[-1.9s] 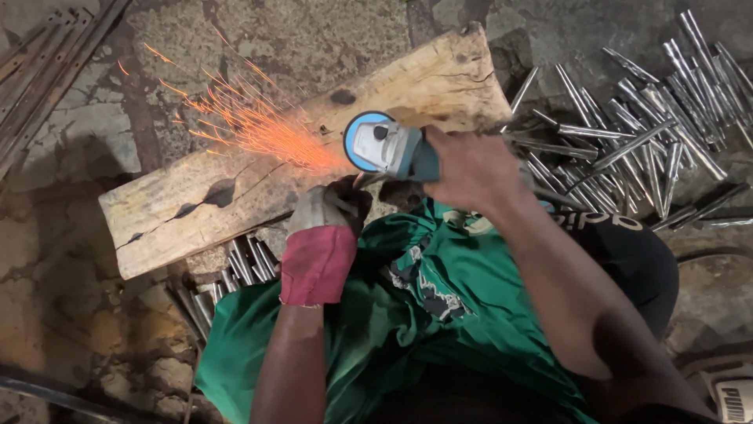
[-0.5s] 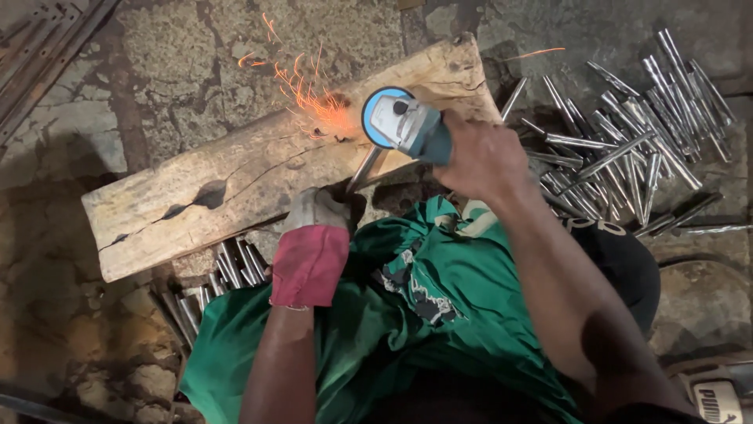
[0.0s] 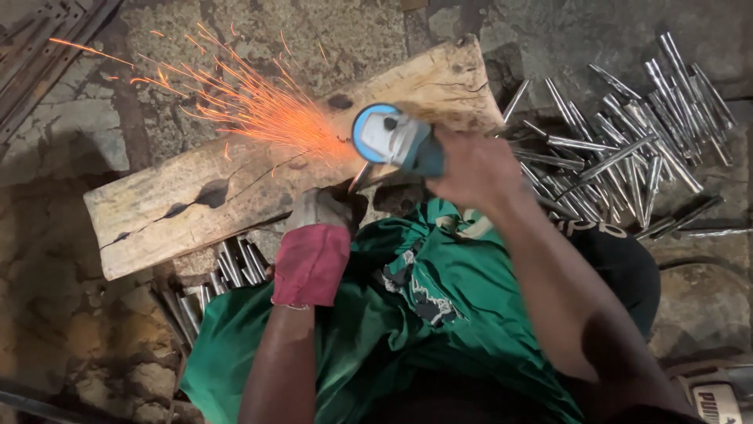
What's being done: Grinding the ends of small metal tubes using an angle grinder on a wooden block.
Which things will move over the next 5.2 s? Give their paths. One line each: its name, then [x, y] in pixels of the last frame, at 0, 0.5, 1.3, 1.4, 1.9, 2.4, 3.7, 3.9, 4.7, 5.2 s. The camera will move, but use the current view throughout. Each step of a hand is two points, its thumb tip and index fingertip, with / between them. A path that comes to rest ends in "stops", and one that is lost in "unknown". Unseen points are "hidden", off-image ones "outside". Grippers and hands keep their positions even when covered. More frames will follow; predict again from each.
angle grinder with blue disc: [406, 144] [396, 152] [448, 108] [448, 107] [443, 118] [457, 130] [443, 124] [452, 117] [420, 139] [435, 124]
left hand: [338, 215]/[339, 214] [355, 201]/[349, 205] [344, 200]/[342, 202] [350, 197]/[345, 199] [348, 186]/[346, 192] [338, 226]/[348, 215] [334, 203]/[332, 194] [340, 202]/[337, 194] [347, 198]/[340, 193] [349, 184]/[341, 194]
right hand: [438, 183]/[446, 142] [421, 191]/[434, 145] [460, 154]/[483, 102] [459, 156]/[485, 97] [457, 165]/[477, 110] [477, 171]/[487, 113] [463, 170]/[471, 112] [471, 165]/[486, 110] [444, 185]/[452, 129] [459, 173]/[470, 116]

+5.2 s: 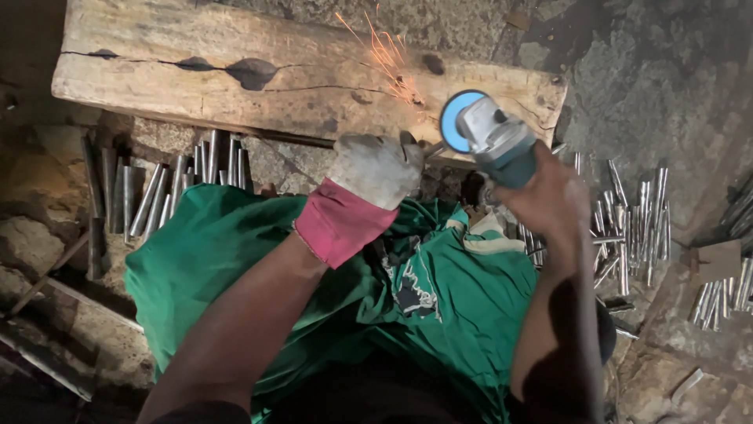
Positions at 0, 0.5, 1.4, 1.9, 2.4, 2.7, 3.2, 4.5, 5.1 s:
angle grinder with blue disc: [498, 141] [506, 138] [524, 142] [517, 141] [510, 143] [513, 142] [506, 149] [493, 138] [495, 134]
left hand: [412, 151]/[395, 156] [403, 164]/[400, 150] [394, 157]/[392, 135] [399, 161]/[395, 152] [405, 159]/[398, 155] [409, 165]/[400, 156] [401, 165]/[401, 143] [402, 173]/[398, 164] [404, 164]/[406, 152]
right hand: [498, 195]/[527, 152] [506, 191]/[535, 155] [517, 190]/[552, 150] [513, 189]/[542, 156] [505, 191]/[533, 151] [502, 190]/[537, 153] [508, 196]/[544, 149] [490, 187]/[522, 154] [491, 185]/[531, 144]

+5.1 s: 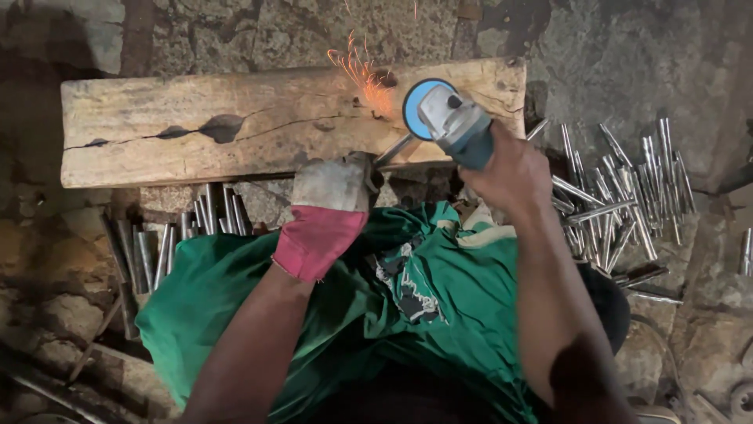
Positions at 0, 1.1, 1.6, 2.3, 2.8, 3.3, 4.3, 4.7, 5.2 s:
angle grinder with blue disc: [456, 124] [454, 124] [448, 124] [439, 138] [447, 131] [470, 110] [446, 135] [459, 123] [451, 123]
left hand: [360, 177]/[359, 165] [370, 177]/[361, 181] [357, 190]/[357, 185] [347, 218]/[350, 201] [344, 221]/[348, 199] [346, 231]/[352, 214] [360, 230]/[359, 224] [360, 228]/[358, 227] [372, 194]/[372, 185]
right hand: [465, 174]/[496, 124] [460, 171]/[487, 126] [452, 170]/[480, 124] [452, 183]/[478, 135] [457, 177]/[481, 130] [473, 155]/[505, 110] [459, 181]/[485, 128] [468, 171]/[494, 129] [458, 172]/[487, 120]

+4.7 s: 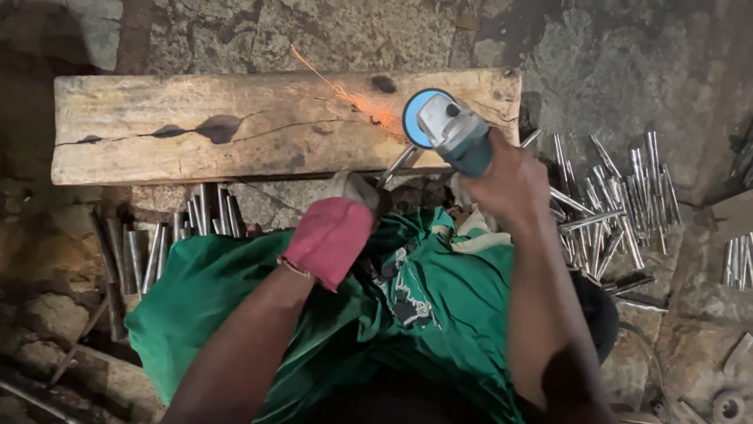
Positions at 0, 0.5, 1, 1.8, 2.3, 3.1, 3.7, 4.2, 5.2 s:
angle grinder with blue disc: [455, 133] [447, 133] [432, 134] [462, 121] [456, 115] [507, 117] [510, 150] [502, 147] [504, 130]
short steel tube: [395, 167] [389, 164] [385, 168] [395, 154] [396, 155] [409, 158] [403, 154] [398, 149] [397, 142]
left hand: [356, 234]/[354, 233] [369, 201]/[369, 192] [371, 193]/[368, 189] [370, 197]/[370, 183] [371, 197]/[372, 195] [371, 185]/[371, 185] [376, 182]/[373, 180] [382, 184]/[380, 178] [376, 198]/[372, 187]
right hand: [464, 180]/[489, 140] [454, 181]/[482, 131] [441, 182]/[471, 134] [467, 168]/[493, 128] [459, 166]/[490, 120] [495, 168]/[533, 113] [511, 196]/[528, 158] [503, 192]/[520, 155] [504, 173]/[529, 139]

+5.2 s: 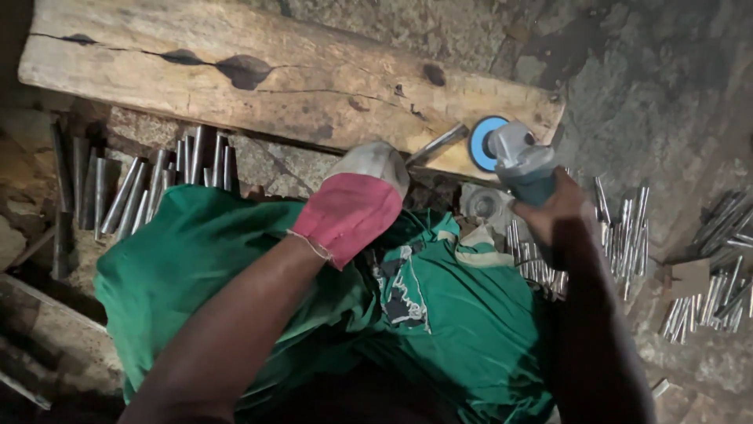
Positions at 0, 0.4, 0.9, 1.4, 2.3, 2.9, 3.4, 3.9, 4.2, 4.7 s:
angle grinder with blue disc: [524, 165] [525, 178] [513, 165] [508, 164] [513, 171] [516, 178] stops
short steel tube: [433, 147] [432, 139] [429, 151] [425, 149] [429, 146] [366, 142] [354, 132] [372, 142] [362, 148] [420, 179]
left hand: [395, 199]/[391, 186] [392, 161]/[394, 157] [390, 168]/[384, 164] [387, 160]/[384, 154] [407, 166]/[410, 166] [408, 167]/[405, 169] [369, 146]/[391, 138] [402, 151]/[394, 129] [358, 138]/[335, 133] [380, 204]/[376, 200]
right hand: [513, 206]/[542, 180] [515, 222]/[541, 192] [500, 206]/[527, 174] [501, 208]/[527, 175] [504, 215]/[533, 190] [507, 222]/[539, 192] [512, 227]/[542, 191] [510, 226]/[548, 188] [512, 228]/[547, 192] [510, 226]/[541, 189]

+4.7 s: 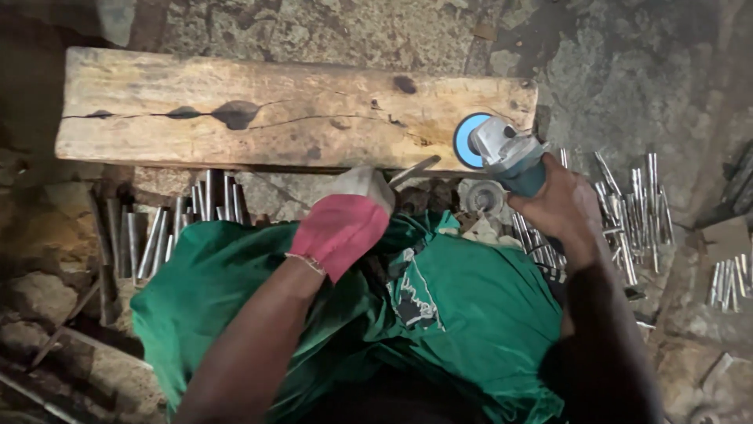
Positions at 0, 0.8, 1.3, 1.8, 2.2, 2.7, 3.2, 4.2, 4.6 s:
angle grinder with blue disc: [508, 155] [456, 170] [463, 164] [474, 158] [472, 157] [464, 165] [456, 170] [449, 178] [469, 163]
short steel tube: [411, 172] [403, 183] [402, 180] [407, 177] [406, 178] [404, 180] [401, 183] [395, 186] [403, 182]
left hand: [377, 201]/[374, 199] [385, 224]/[378, 213] [378, 203]/[377, 178] [380, 200]/[383, 190] [378, 200]/[378, 191] [381, 212]/[384, 200] [371, 206]/[369, 195] [368, 208]/[366, 200] [362, 218]/[368, 212]
right hand: [509, 202]/[535, 160] [470, 216]/[499, 164] [470, 208]/[501, 161] [480, 206]/[511, 156] [481, 202]/[507, 159] [473, 208]/[496, 164] [467, 214]/[494, 169] [461, 221]/[488, 170] [478, 205]/[503, 163]

